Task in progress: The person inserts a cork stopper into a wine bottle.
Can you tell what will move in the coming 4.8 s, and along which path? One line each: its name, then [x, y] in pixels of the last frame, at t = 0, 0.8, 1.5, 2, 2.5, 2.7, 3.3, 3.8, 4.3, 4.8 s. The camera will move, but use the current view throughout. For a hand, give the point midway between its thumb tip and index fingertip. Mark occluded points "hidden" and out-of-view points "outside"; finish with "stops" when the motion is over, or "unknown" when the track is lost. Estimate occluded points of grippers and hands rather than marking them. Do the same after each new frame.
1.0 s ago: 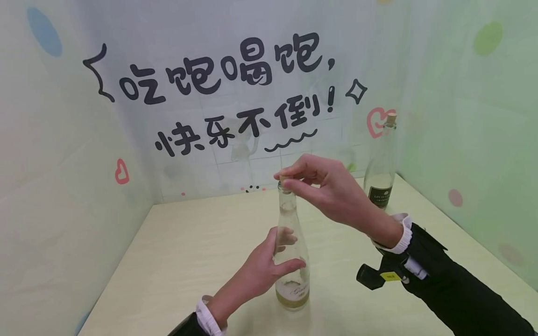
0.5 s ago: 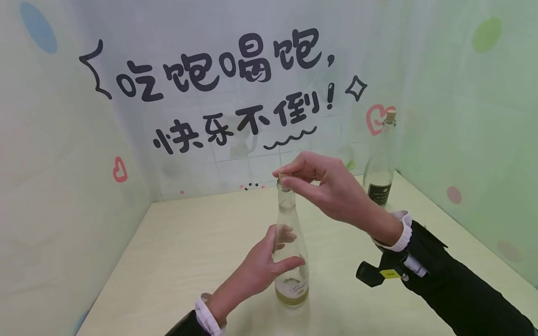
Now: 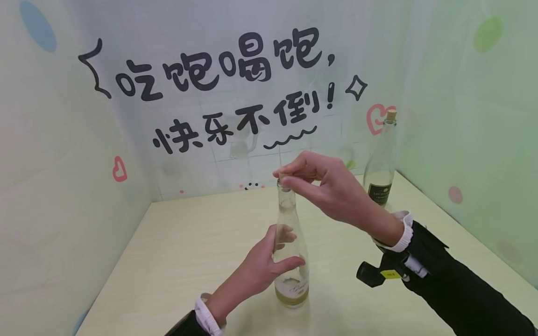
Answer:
clear glass bottle with white and gold label: [290, 245] [290, 247] [289, 246] [288, 246] [287, 247] [288, 245] [302, 236] [320, 223] [341, 210] [366, 200]
tan cork stopper: [286, 175] [286, 178] [285, 177] [285, 177] [287, 176] [288, 175] [305, 167] [327, 155] [353, 145] [381, 136]
left hand: [292, 241] [291, 242] [285, 237] [254, 231] [223, 236] [213, 234] [190, 240] [173, 240] [168, 238] [161, 238]
right hand: [279, 181] [278, 183] [282, 212] [280, 233] [280, 245] [280, 243] [294, 231] [312, 218] [333, 205] [358, 195]

